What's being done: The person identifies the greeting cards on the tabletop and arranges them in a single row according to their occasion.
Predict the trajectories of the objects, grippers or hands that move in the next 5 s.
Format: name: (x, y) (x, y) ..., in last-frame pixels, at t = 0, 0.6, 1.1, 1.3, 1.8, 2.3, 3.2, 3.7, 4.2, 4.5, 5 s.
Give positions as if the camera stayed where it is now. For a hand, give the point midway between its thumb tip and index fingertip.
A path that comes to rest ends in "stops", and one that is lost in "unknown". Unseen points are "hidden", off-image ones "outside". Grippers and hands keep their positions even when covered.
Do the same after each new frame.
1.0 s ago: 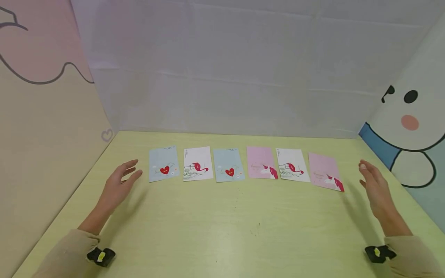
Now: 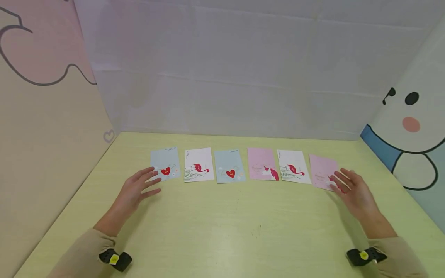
left hand: (152, 170) (165, 172) (181, 176) (189, 177) (202, 175) (210, 171) (213, 169) (216, 167) (216, 167) (214, 166) (211, 168)
right hand: (346, 170) (327, 171) (307, 172) (297, 173) (279, 172) (260, 170) (247, 168) (247, 169) (246, 169) (245, 171) (242, 173)

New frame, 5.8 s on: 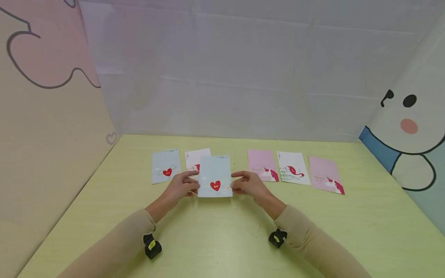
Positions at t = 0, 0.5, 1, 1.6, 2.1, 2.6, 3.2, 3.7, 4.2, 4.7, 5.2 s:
light blue card with red heart: (215, 176) (206, 184) (195, 193) (177, 201) (166, 206) (162, 208) stops
left hand: (198, 179) (189, 187) (177, 196) (160, 203) (150, 209) (145, 212) (144, 212) (143, 202) (143, 177) (145, 172) (150, 173)
right hand: (230, 181) (221, 188) (210, 196) (194, 204) (182, 209) (177, 211) (175, 212) (176, 208) (186, 184) (188, 170) (184, 169)

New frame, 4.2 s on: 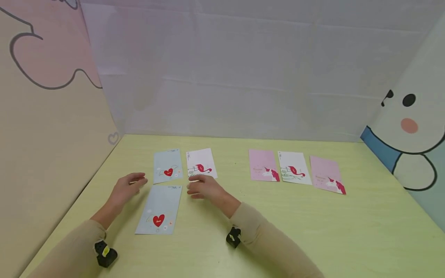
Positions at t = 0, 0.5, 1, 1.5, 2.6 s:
light blue card with red heart: (168, 166) (168, 166) (168, 166) (169, 165) (177, 160)
left hand: (144, 177) (147, 172) (151, 173) (151, 171) (161, 167)
right hand: (187, 183) (189, 170) (185, 169) (183, 171) (192, 171)

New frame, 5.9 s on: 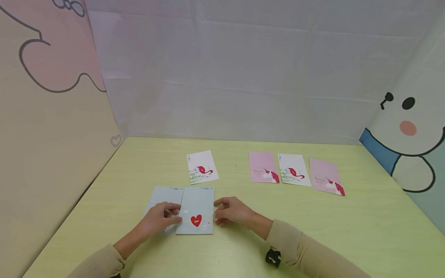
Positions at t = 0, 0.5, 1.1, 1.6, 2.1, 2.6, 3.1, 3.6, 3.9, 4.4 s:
white flamingo card: (202, 167) (202, 167) (202, 167) (202, 167) (202, 167) (203, 168) (205, 165) (210, 165) (216, 165) (220, 167)
left hand: (180, 215) (180, 214) (182, 190) (181, 170) (186, 166) (186, 166) (194, 169) (197, 169) (201, 169) (206, 172)
right hand: (211, 210) (211, 212) (219, 188) (224, 168) (222, 163) (222, 165) (223, 166) (227, 168) (229, 170) (234, 172)

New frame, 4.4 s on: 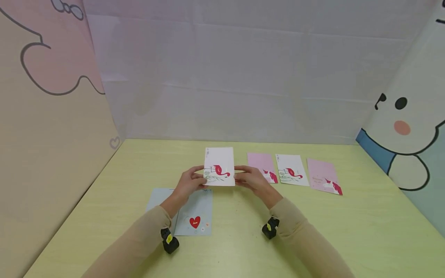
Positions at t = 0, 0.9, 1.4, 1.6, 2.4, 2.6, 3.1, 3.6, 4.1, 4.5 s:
white flamingo card: (219, 166) (229, 181) (233, 190) (235, 194) (237, 207) stops
left hand: (205, 173) (214, 187) (218, 196) (220, 200) (222, 214) (221, 215) (221, 217) (233, 199) (269, 188) (278, 189)
right hand: (233, 172) (244, 184) (248, 193) (250, 197) (252, 209) (252, 211) (251, 213) (260, 200) (291, 176) (304, 173)

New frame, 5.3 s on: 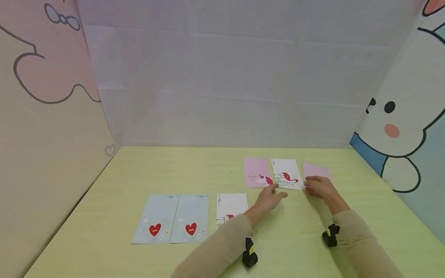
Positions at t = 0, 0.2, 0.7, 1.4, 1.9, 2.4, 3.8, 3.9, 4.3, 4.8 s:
white flamingo card: (287, 174) (287, 174) (288, 174) (287, 175) (283, 177) (280, 176) (270, 204) (270, 206) (268, 213) (267, 215)
left hand: (281, 189) (282, 189) (281, 187) (279, 184) (282, 189) (277, 193) (256, 209) (256, 211) (254, 219) (253, 220)
right hand: (304, 182) (304, 182) (303, 183) (303, 184) (300, 188) (296, 186) (284, 200) (283, 202) (282, 210) (280, 213)

